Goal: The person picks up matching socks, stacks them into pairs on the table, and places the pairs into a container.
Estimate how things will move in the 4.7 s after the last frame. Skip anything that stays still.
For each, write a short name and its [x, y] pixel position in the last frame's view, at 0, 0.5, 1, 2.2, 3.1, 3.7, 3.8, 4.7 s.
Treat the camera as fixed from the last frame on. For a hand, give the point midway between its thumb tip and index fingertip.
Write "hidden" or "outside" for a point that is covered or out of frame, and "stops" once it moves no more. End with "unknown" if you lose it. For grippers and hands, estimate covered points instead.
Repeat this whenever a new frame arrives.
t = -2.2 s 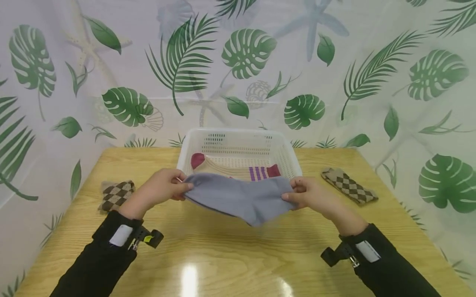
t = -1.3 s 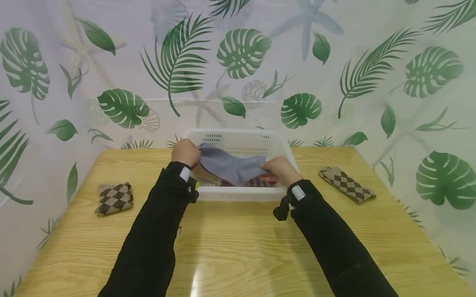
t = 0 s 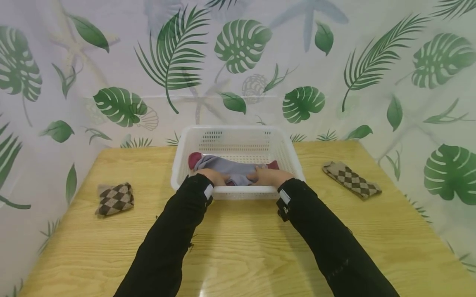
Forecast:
brown argyle sock: [115, 200] [115, 200] [115, 200] [241, 229] [238, 223] [228, 219] [227, 224] [252, 216]
left hand: [238, 179] [239, 153] [154, 174] [249, 222] [235, 216] [226, 198] [225, 201] [238, 232]
right hand: [255, 178] [252, 157] [272, 195] [264, 222] [256, 209] [277, 196] [273, 199] [247, 246]

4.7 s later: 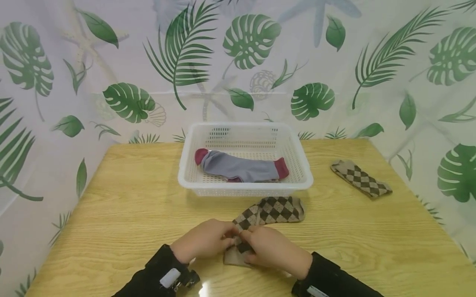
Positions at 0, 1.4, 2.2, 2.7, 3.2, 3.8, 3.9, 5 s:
brown argyle sock: [259, 214] [244, 217] [247, 228] [246, 222] [249, 221] [248, 221] [247, 221] [258, 231]
brown argyle sock: [361, 179] [361, 179] [361, 179] [361, 179] [361, 179] [339, 187] [332, 190] [262, 203]
left hand: [244, 229] [207, 216] [224, 222] [222, 215] [213, 217] [211, 223] [212, 222] [248, 205]
right hand: [253, 243] [299, 211] [283, 221] [280, 220] [342, 192] [347, 197] [342, 199] [297, 182]

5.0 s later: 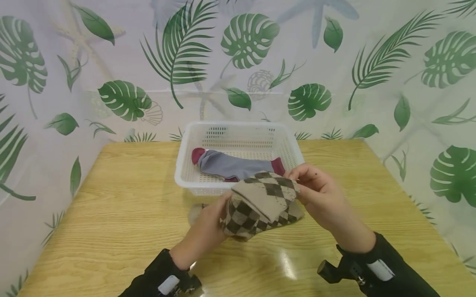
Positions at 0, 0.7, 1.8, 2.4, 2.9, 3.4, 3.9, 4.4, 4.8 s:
brown argyle sock: [260, 203] [244, 216] [239, 223] [241, 224] [242, 226] [243, 219] stops
left hand: [245, 205] [218, 208] [204, 210] [206, 207] [210, 210] [209, 203] [209, 205] [240, 232] [239, 239]
right hand: [294, 182] [289, 212] [288, 200] [291, 197] [294, 204] [297, 192] [290, 200] [265, 224] [271, 227]

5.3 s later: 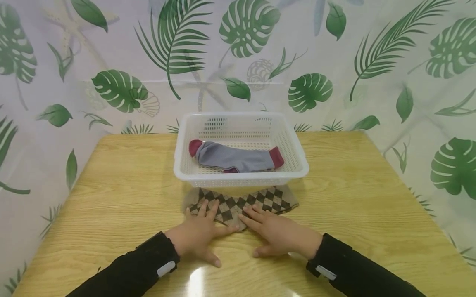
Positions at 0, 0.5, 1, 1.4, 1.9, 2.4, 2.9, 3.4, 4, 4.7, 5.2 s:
brown argyle sock: [240, 207] [241, 207] [242, 211] [242, 211] [243, 211] [242, 214] [242, 214] [242, 216] [243, 154] [241, 158] [240, 158]
left hand: [239, 236] [234, 233] [238, 233] [240, 234] [238, 237] [208, 193] [207, 197] [208, 197] [203, 140] [213, 140] [243, 155]
right hand: [253, 227] [258, 231] [257, 234] [256, 234] [257, 234] [295, 192] [293, 196] [295, 194] [304, 140] [285, 148] [250, 159]

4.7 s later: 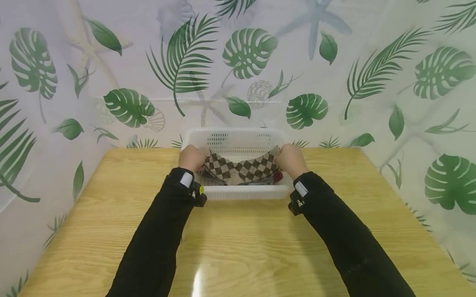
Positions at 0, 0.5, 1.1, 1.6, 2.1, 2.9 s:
left hand: [214, 153] [243, 168] [241, 177] [243, 174] [181, 129] [248, 173]
right hand: [283, 161] [250, 172] [247, 181] [249, 175] [327, 136] [252, 172]

